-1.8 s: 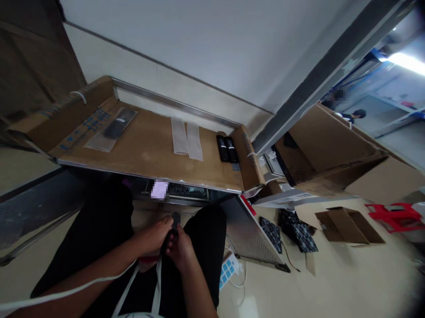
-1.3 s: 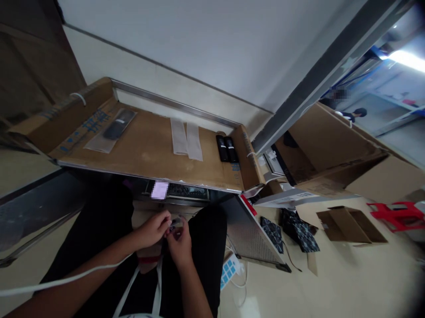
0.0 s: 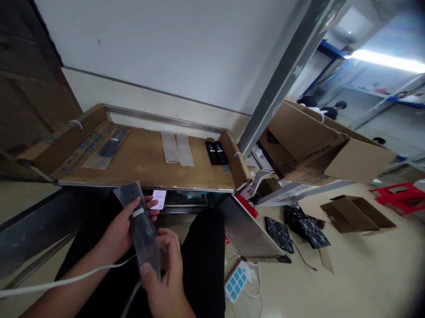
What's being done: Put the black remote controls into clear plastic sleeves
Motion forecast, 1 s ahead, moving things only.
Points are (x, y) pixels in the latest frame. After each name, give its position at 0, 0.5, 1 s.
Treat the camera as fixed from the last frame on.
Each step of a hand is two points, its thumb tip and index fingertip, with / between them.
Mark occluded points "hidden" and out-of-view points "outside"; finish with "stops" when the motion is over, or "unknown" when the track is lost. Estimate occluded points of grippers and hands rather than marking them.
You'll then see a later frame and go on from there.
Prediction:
black remote control: (143, 230) (134, 238) (134, 236)
clear plastic sleeve: (142, 231) (135, 244) (135, 241)
left hand: (143, 202)/(151, 198) (129, 190)/(141, 189) (125, 189)/(140, 188)
right hand: (139, 264)/(153, 239) (124, 272)/(132, 272) (126, 274)/(132, 280)

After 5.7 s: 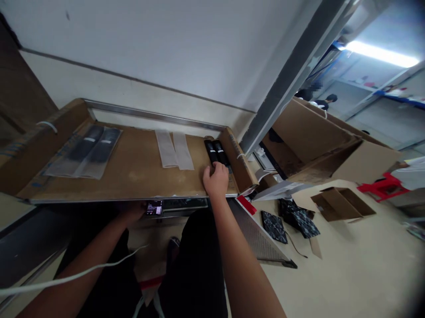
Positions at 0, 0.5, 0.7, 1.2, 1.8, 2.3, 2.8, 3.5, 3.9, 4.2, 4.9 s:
black remote control: (212, 152) (212, 152) (212, 152) (212, 152) (210, 150) (210, 147) (206, 137) (196, 146) (192, 148) (194, 153) (203, 168)
clear plastic sleeve: (166, 149) (166, 149) (166, 149) (166, 149) (166, 149) (166, 149) (166, 149) (170, 155) (172, 156) (172, 155) (169, 149)
left hand: (149, 203)/(152, 201) (157, 157)/(160, 157) (163, 151)/(164, 147) (160, 145)/(161, 146) (163, 147)/(163, 148) (164, 142)/(162, 143) (168, 129)/(165, 136) (176, 134)/(173, 139) (180, 136)/(177, 141) (180, 136)/(176, 142) (174, 159)/(172, 162)
right hand: (209, 168)/(212, 164) (211, 167)/(217, 162) (210, 166)/(213, 161) (208, 159)/(215, 160) (207, 158)/(213, 159) (215, 151)/(214, 155) (210, 143)/(211, 146) (210, 132)/(211, 142) (196, 127)/(200, 133) unknown

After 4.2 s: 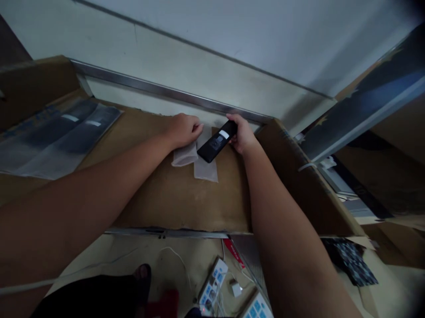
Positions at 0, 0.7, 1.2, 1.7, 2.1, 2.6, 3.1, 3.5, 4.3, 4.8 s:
black remote control: (220, 152) (236, 180) (245, 215) (253, 198) (220, 228) (222, 217) (219, 212) (210, 213) (195, 230) (195, 207)
clear plastic sleeve: (186, 152) (182, 142) (182, 142) (182, 142) (170, 156) (166, 157) (148, 158) (122, 158) (170, 171) (182, 186)
left hand: (201, 126)/(194, 133) (189, 159)/(185, 164) (189, 164)/(180, 159) (180, 170)/(184, 162) (177, 184)/(178, 186) (175, 190)/(185, 189) (174, 187)/(182, 184) (173, 183)/(180, 178) (188, 194)/(194, 197) (201, 220)/(207, 223)

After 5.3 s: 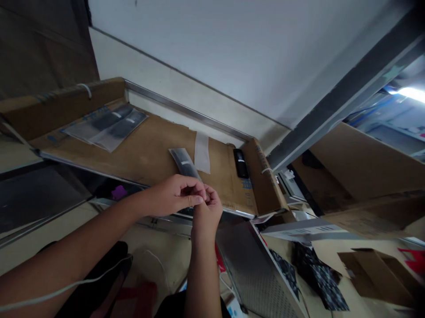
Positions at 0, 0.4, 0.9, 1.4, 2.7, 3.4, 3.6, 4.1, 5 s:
black remote control: (187, 167) (187, 169) (176, 157) (185, 160) (138, 127) stops
clear plastic sleeve: (185, 165) (190, 175) (177, 169) (185, 170) (132, 133) stops
black remote control: (241, 163) (241, 163) (241, 163) (241, 163) (238, 161) (230, 164) (225, 164) (229, 172) (240, 181)
left hand: (205, 200)/(205, 202) (191, 165)/(194, 180) (183, 160)/(184, 153) (193, 163)/(192, 156) (154, 149)/(155, 141) (188, 166)/(190, 159) (194, 171)/(195, 162) (198, 176)/(199, 169) (195, 168)/(195, 172)
right hand: (195, 192)/(200, 187) (201, 188)/(201, 183) (185, 203)/(182, 188) (185, 189)/(180, 199) (225, 173)/(237, 166) (226, 172)/(235, 172) (223, 173)/(232, 175) (229, 177)/(232, 185) (257, 196)/(250, 198)

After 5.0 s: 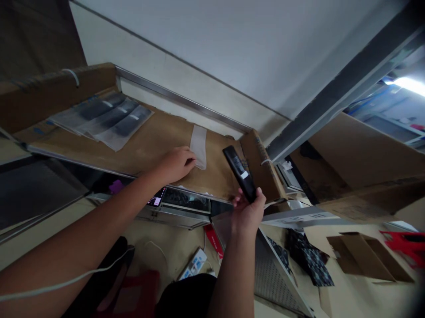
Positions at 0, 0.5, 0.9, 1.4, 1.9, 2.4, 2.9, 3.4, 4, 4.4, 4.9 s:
black remote control: (240, 173) (215, 181) (217, 178) (217, 174) (207, 171) (200, 170) (201, 172) (197, 171) (199, 158) (202, 161) (196, 160)
clear plastic sleeve: (198, 147) (197, 145) (196, 142) (181, 136) (166, 134) (171, 130) (184, 136) (189, 140) (198, 155) (201, 160) (197, 162)
left hand: (195, 161)/(195, 164) (194, 160)/(196, 163) (192, 159)/(198, 160) (193, 160)/(197, 159) (190, 157)/(194, 156) (187, 152)/(192, 151) (191, 154)/(194, 158) (194, 160)/(196, 163) (206, 179)/(207, 183) (210, 181)/(205, 184) (201, 159)/(198, 144)
right hand: (258, 187)/(250, 190) (240, 179)/(234, 185) (243, 177)/(236, 183) (241, 176)/(235, 183) (217, 175)/(221, 177) (207, 178)/(213, 175) (206, 179)/(212, 174) (200, 178)/(204, 166) (202, 178)/(207, 172) (206, 180)/(211, 175) (202, 184)/(207, 172)

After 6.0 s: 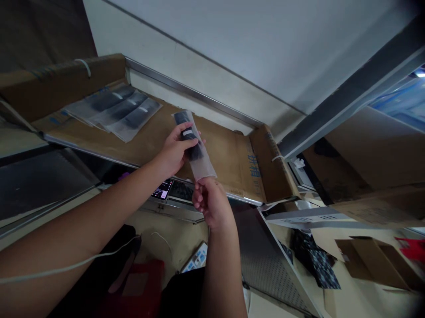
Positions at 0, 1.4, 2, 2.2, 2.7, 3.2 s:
black remote control: (189, 137) (194, 140) (204, 147) (201, 147) (156, 121) (157, 118)
clear plastic sleeve: (195, 146) (198, 151) (202, 158) (199, 158) (156, 132) (154, 122)
left hand: (199, 141)/(194, 123) (203, 145)/(199, 127) (202, 155)/(198, 128) (206, 149)/(204, 133) (164, 117)/(159, 104) (172, 144)/(175, 142)
right hand: (199, 179)/(196, 187) (218, 183)/(211, 193) (202, 168)/(199, 175) (201, 168)/(198, 174) (212, 169)/(211, 171) (212, 170)/(210, 171)

